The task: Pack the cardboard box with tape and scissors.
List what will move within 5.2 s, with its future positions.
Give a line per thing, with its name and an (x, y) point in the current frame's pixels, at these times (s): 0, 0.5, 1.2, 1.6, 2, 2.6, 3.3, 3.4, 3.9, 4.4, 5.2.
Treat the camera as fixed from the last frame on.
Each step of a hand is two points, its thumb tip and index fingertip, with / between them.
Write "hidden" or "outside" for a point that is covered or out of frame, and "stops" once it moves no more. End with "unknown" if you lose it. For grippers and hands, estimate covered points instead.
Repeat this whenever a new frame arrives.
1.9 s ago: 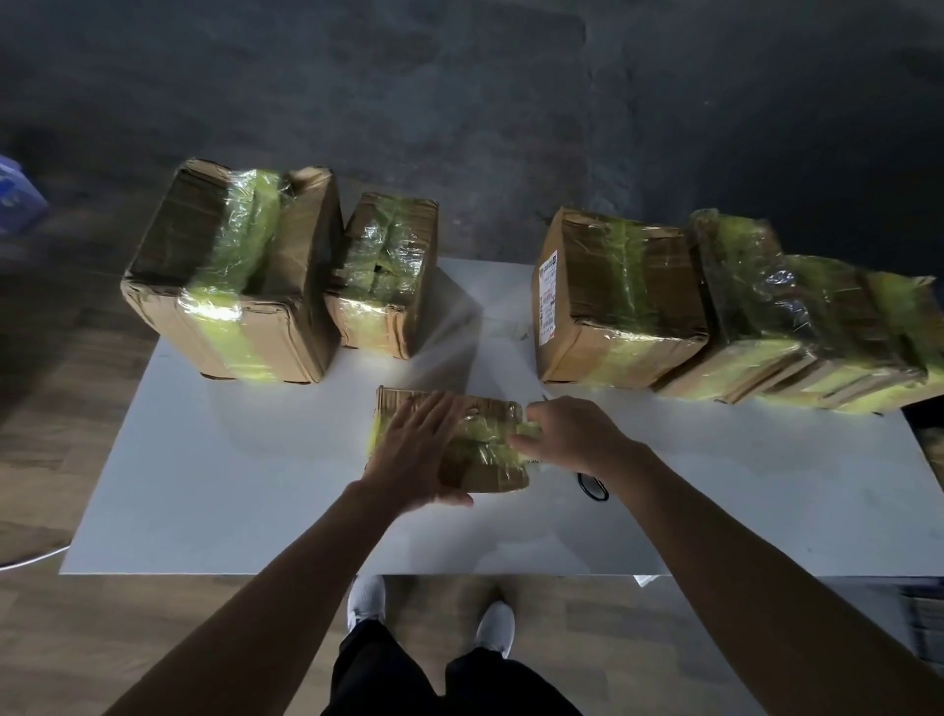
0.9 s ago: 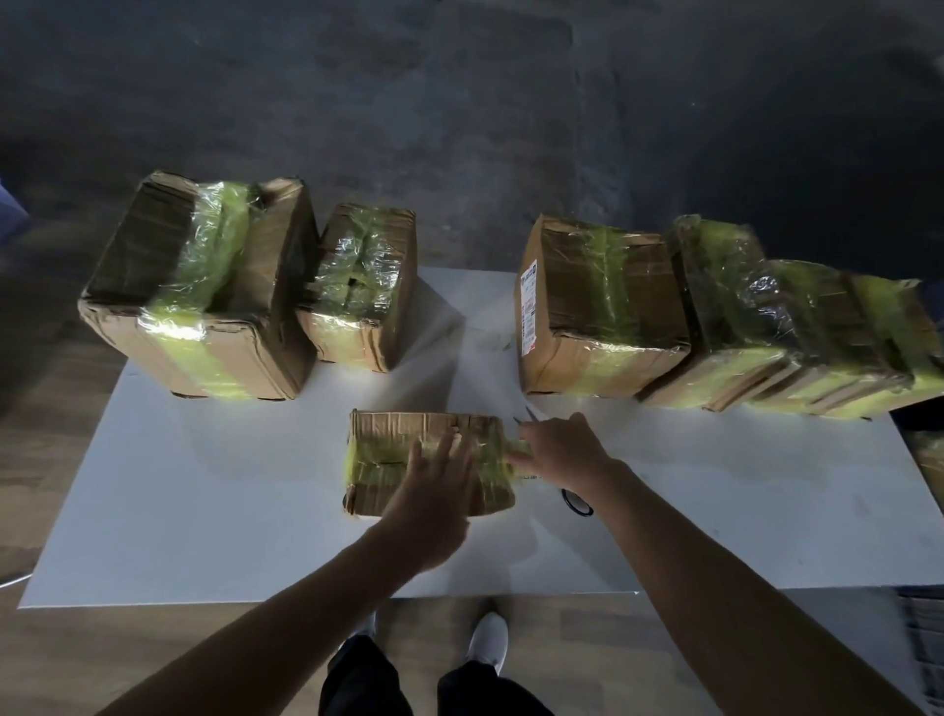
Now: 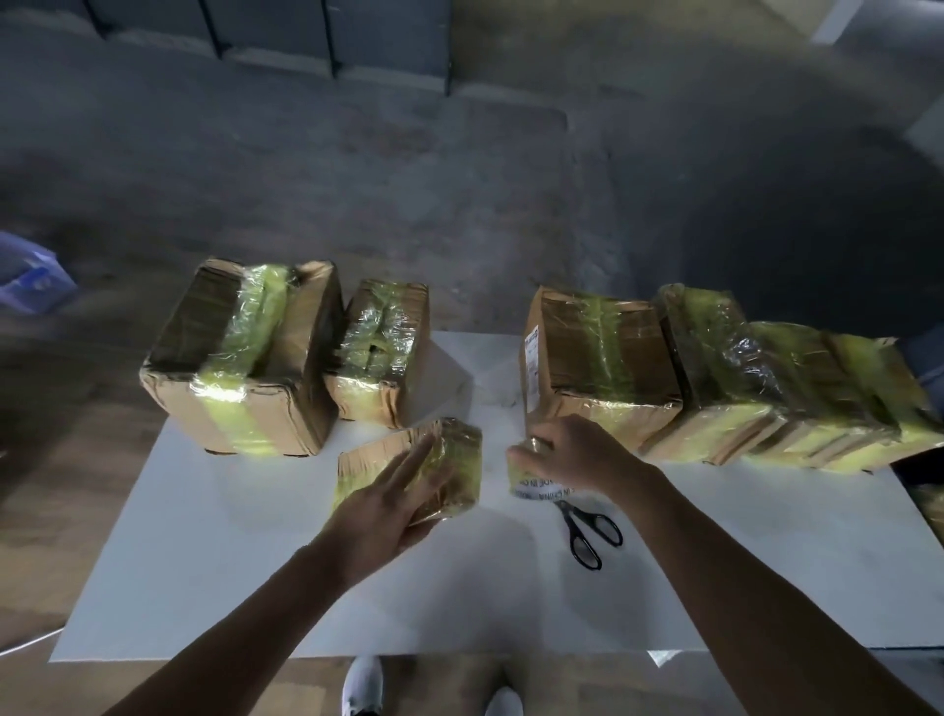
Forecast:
small taped cardboard box with shipping label: (413, 472) (413, 467) (409, 479) (400, 480) (401, 484) (392, 500) (401, 503) (411, 475) stops
roll of yellowish packing tape: (534, 471) (473, 437) (461, 470) (466, 481) (467, 485) (464, 486) (470, 521) (474, 523) (484, 525) stops
black-handled scissors: (575, 521) (575, 521) (575, 521) (575, 521) (575, 521) (575, 521) (575, 521) (575, 521) (575, 521) (560, 499) (491, 469)
left hand: (440, 526)/(453, 456) (430, 499)/(398, 413) (420, 501)/(425, 433) (402, 502)/(404, 459) (398, 491)/(408, 444) (405, 439)/(417, 404) (427, 435)/(424, 424) (458, 503)/(454, 493) (469, 549)/(476, 552) (472, 550)/(479, 553) (480, 548)/(476, 551)
right hand: (508, 448)/(546, 459) (464, 417)/(476, 433) (437, 450)/(474, 462) (444, 455)/(488, 470) (444, 453)/(475, 468) (478, 469)/(470, 449) (493, 512)/(490, 528) (493, 511)/(490, 528) (523, 490)/(524, 508) (570, 536)/(583, 507) (505, 491)/(551, 488)

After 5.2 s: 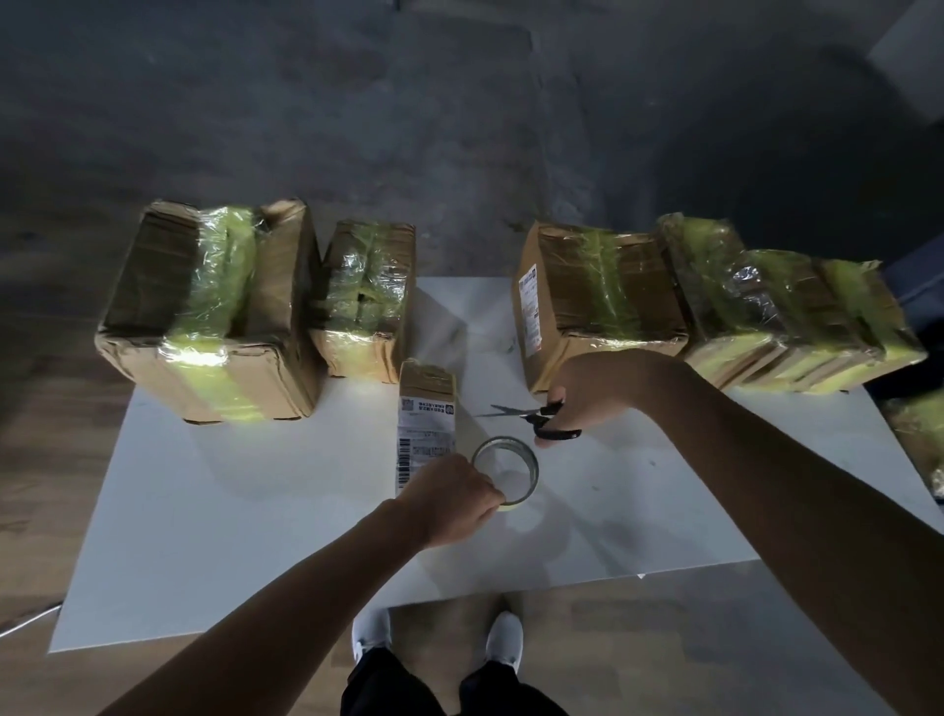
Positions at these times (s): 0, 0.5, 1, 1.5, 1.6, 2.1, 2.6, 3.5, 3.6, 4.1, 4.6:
small taped cardboard box with shipping label: (426, 433) (426, 433) (426, 433) (426, 433) (426, 433) (426, 433) (434, 446) (451, 414) (452, 403) (472, 391) (484, 330)
black-handled scissors: (534, 418) (495, 422) (515, 419) (569, 440) (563, 436) (562, 479) stops
left hand: (500, 495)/(493, 498) (498, 494)/(494, 495) (498, 494)/(492, 499) (501, 501)/(492, 504) (502, 497)/(494, 502) (506, 498)/(500, 501) (434, 402)/(401, 373) (411, 349)/(414, 355) (412, 322)/(407, 333) (473, 361)/(459, 313) (471, 346)/(437, 304)
right hand: (528, 438)/(571, 431) (498, 427)/(523, 412) (525, 426)/(540, 419) (574, 450)/(601, 453) (578, 456)/(586, 451) (522, 446)/(547, 477) (522, 427)/(539, 429) (449, 366)/(449, 380) (473, 351)/(464, 362) (490, 332)/(497, 329) (478, 333)/(530, 298)

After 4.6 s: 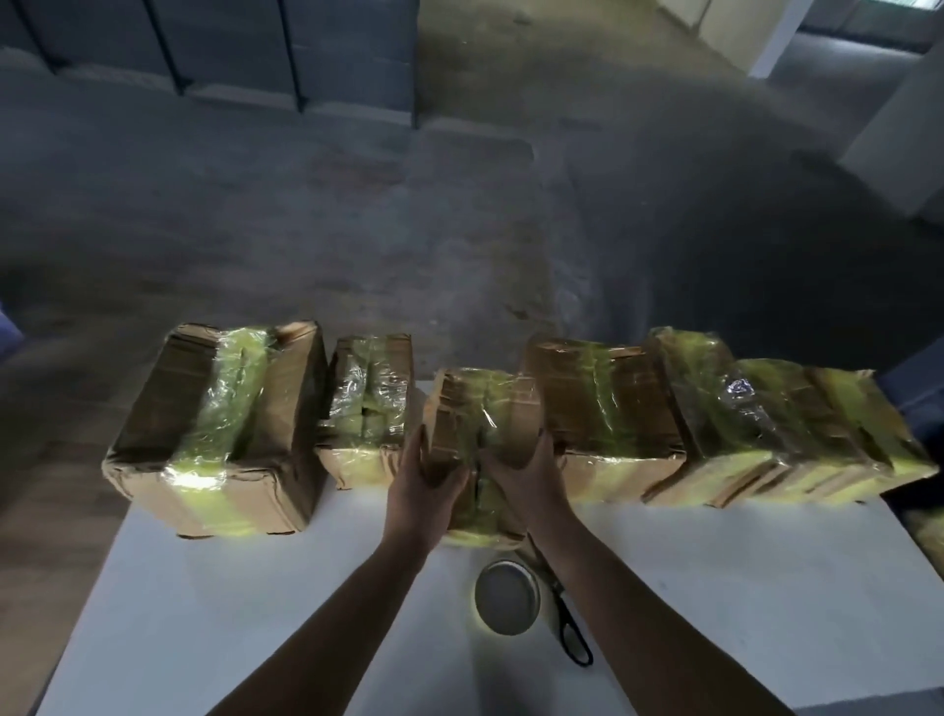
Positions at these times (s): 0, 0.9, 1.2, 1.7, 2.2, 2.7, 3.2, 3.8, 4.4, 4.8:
small taped cardboard box with shipping label: (479, 450) (469, 437) (475, 452) (496, 436) (492, 436) (493, 446) (480, 469) (484, 449) (471, 437) (481, 402)
left hand: (466, 466)/(434, 422) (474, 491)/(426, 457) (461, 512)/(435, 466) (496, 489)/(448, 444) (485, 492)/(437, 434) (490, 476)/(444, 442) (498, 425)/(462, 378) (494, 420)/(444, 336) (453, 401)/(424, 333) (472, 384)/(462, 386)
right hand: (473, 452)/(524, 415) (457, 493)/(487, 470) (482, 475)/(495, 469) (482, 454)/(555, 379) (487, 425)/(520, 351) (484, 397)/(510, 365) (488, 413)/(476, 350) (494, 417)/(501, 351) (488, 393)/(496, 324) (502, 379)/(499, 382)

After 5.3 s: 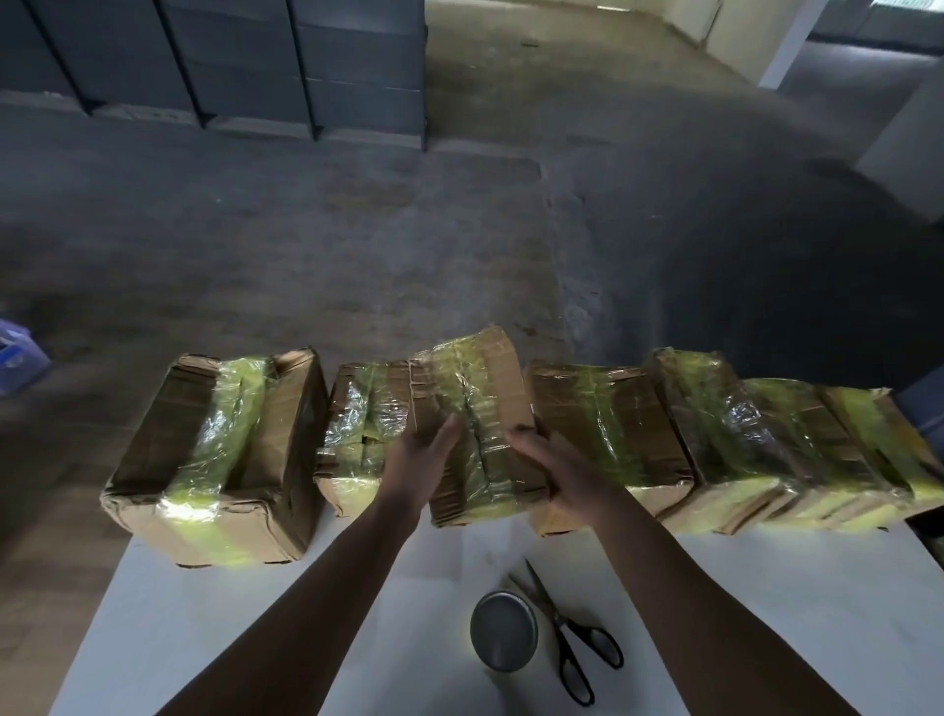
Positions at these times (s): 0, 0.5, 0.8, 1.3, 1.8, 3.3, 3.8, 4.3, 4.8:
small taped cardboard box with shipping label: (476, 427) (478, 419) (484, 421) (480, 429) (463, 440) (465, 482) (445, 464) (446, 455) (446, 455)
large worn cardboard box with yellow tape: (220, 456) (220, 456) (220, 456) (220, 456) (220, 456) (220, 456) (220, 456) (218, 459) (248, 563)
left hand: (456, 415)/(459, 429) (426, 389)/(457, 405) (438, 401)/(455, 407) (483, 460)/(456, 429) (461, 483)/(442, 470) (459, 522)/(428, 486) (383, 481)/(398, 481) (204, 471)/(134, 440) (221, 574)/(149, 582)
right hand: (498, 438)/(491, 434) (507, 435)/(497, 426) (511, 429)/(495, 436) (503, 424)/(487, 437) (449, 491)/(483, 417) (470, 499)/(494, 471) (443, 453)/(449, 441) (259, 448)/(291, 441) (254, 555)/(342, 484)

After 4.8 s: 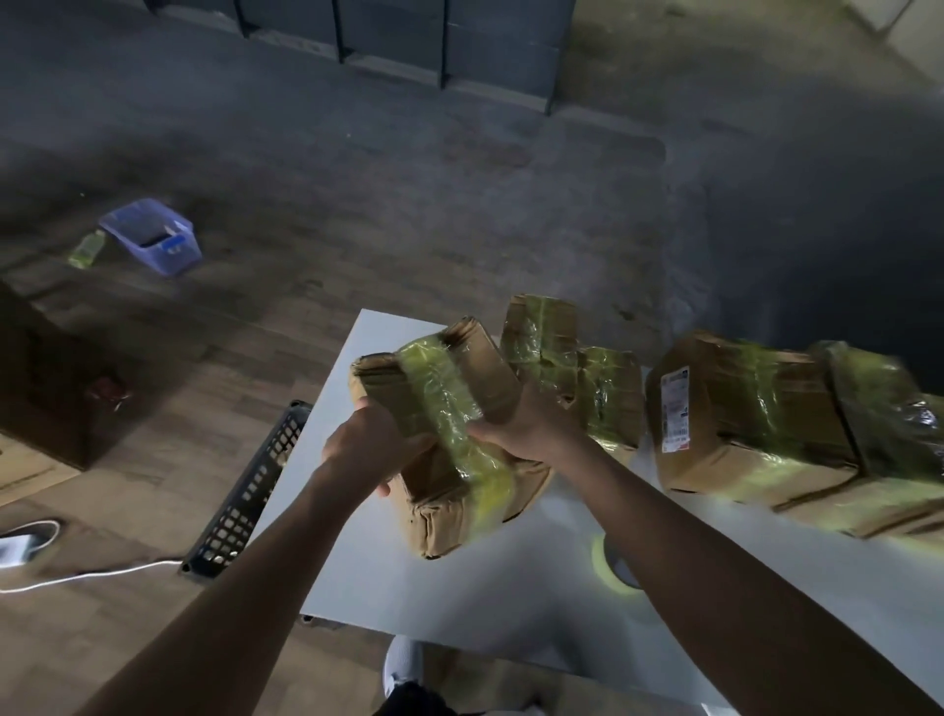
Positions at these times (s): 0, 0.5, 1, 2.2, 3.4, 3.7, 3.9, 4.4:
roll of yellowish packing tape: (615, 564) (615, 564) (615, 564) (615, 564) (564, 449) (554, 442) (554, 438) (571, 443)
large worn cardboard box with yellow tape: (447, 435) (518, 506) (515, 502) (539, 520) (540, 543) stops
left hand: (433, 437)/(375, 429) (535, 499)/(532, 482) (536, 521)/(542, 493) (602, 615)/(597, 517) (546, 431)/(552, 445) (533, 428)/(529, 446) (525, 430)/(534, 436) (579, 471)/(570, 455)
right hand: (462, 428)/(518, 394) (553, 488)/(557, 397) (553, 487)/(562, 402) (645, 537)/(672, 530) (589, 481)/(598, 437) (576, 483)/(582, 431) (573, 488)/(579, 433) (586, 420)/(575, 403)

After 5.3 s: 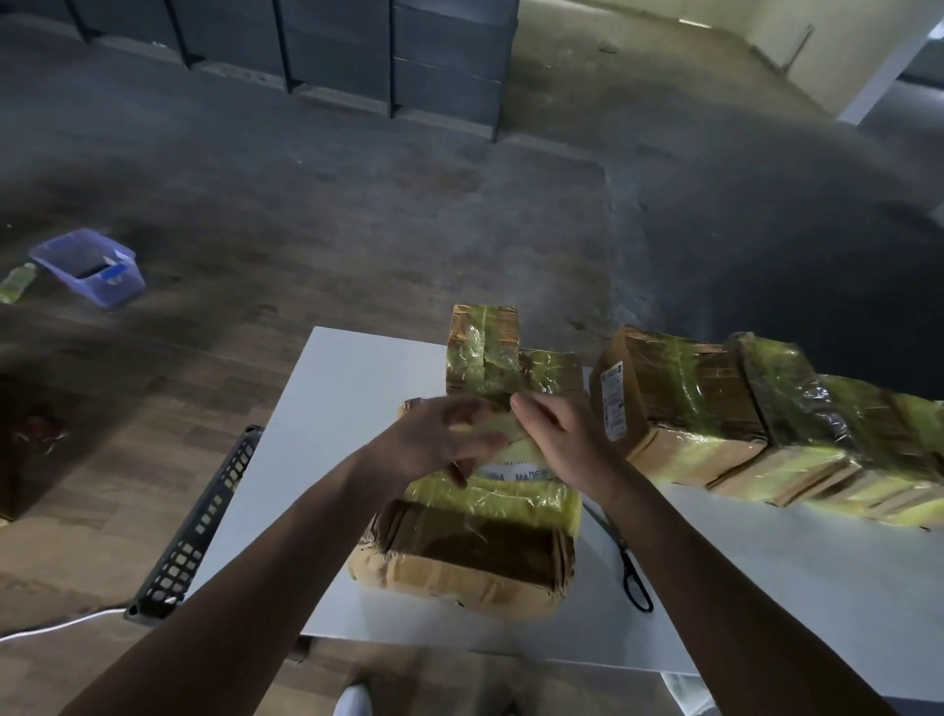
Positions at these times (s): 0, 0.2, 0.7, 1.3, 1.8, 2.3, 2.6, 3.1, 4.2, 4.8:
roll of yellowish packing tape: (513, 449) (514, 456) (513, 456) (515, 455) (513, 458) (514, 467) (515, 448) (513, 447) (485, 396) (488, 441)
left hand: (511, 440)/(509, 418) (506, 448)/(520, 456) (513, 458)/(518, 451) (508, 460)/(509, 452) (508, 473)/(516, 458) (514, 484)/(516, 471) (504, 462)/(485, 438) (496, 458)/(495, 460) (482, 426)/(487, 426) (484, 435)/(481, 438)
right hand: (512, 397)/(524, 438) (511, 386)/(526, 433) (506, 386)/(518, 432) (507, 381)/(522, 426) (508, 387)/(523, 430) (509, 393)/(521, 438) (516, 388)/(541, 435) (510, 389)/(537, 437) (491, 417)/(489, 433) (499, 438)/(488, 447)

